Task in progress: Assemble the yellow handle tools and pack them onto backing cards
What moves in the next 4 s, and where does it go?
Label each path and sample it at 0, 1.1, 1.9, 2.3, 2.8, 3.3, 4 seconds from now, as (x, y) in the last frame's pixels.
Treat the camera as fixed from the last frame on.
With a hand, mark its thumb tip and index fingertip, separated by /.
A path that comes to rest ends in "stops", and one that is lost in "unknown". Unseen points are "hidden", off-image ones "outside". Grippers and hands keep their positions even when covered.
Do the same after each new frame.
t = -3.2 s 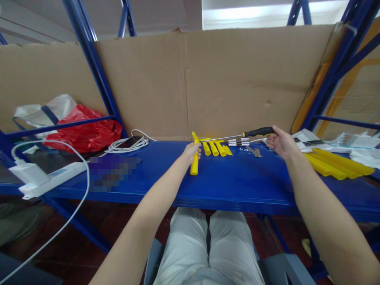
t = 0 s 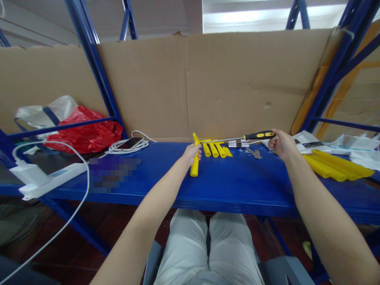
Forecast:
yellow T-shaped scraper handle: (196, 156) (196, 156) (196, 156) (195, 155) (197, 155) (198, 155) (209, 158)
black and yellow screwdriver: (246, 137) (244, 136) (244, 136) (248, 140) (234, 149) (224, 159) (224, 159)
left hand: (201, 146)/(201, 145) (201, 146)/(200, 145) (202, 146)/(201, 145) (201, 145)/(201, 143) (203, 145)/(202, 143) (207, 146)/(205, 138) (216, 161)/(223, 155)
right hand: (269, 129)/(276, 134) (266, 126)/(271, 133) (265, 127)/(269, 133) (267, 126)/(274, 132) (248, 144)/(253, 145) (237, 163)/(242, 158) (249, 151)/(245, 151)

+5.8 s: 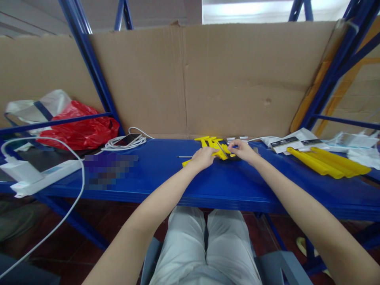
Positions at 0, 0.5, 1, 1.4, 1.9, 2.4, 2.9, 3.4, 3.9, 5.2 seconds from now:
left hand: (215, 156)/(217, 150) (217, 156)/(220, 149) (217, 155)/(219, 147) (217, 154)/(219, 146) (217, 154)/(219, 146) (216, 154)/(218, 146) (215, 153)/(223, 143) (212, 152)/(224, 143) (215, 151)/(214, 136) (215, 152)/(214, 138)
right hand: (228, 148)/(229, 150) (224, 151)/(225, 153) (224, 149)/(225, 150) (223, 149)/(225, 147) (221, 149)/(224, 147) (225, 147)/(227, 145) (227, 145)/(228, 140) (228, 141)/(231, 139) (248, 151)/(245, 149) (228, 133)/(226, 135)

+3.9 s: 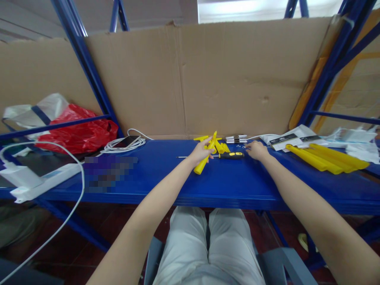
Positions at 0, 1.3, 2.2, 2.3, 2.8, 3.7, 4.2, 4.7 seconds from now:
right hand: (247, 149)/(244, 147) (227, 132)/(225, 134) (220, 139)/(220, 141) (220, 139)/(220, 141) (220, 140)/(221, 140) (219, 139)/(220, 138) (218, 137)/(219, 139) (230, 154)/(231, 154)

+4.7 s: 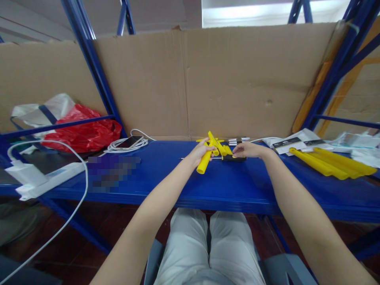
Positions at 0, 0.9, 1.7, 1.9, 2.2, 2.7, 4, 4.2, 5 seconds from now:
black and yellow screwdriver: (224, 158) (223, 158) (243, 140) (251, 138) (263, 135) (266, 132) (264, 133) stops
right hand: (233, 157)/(233, 157) (237, 160)/(235, 157) (260, 124)/(261, 132) (272, 121)/(275, 130) (291, 125)/(292, 129) (295, 126)/(295, 130) (291, 126)/(292, 131) (291, 126)/(293, 131) (288, 124)/(289, 129)

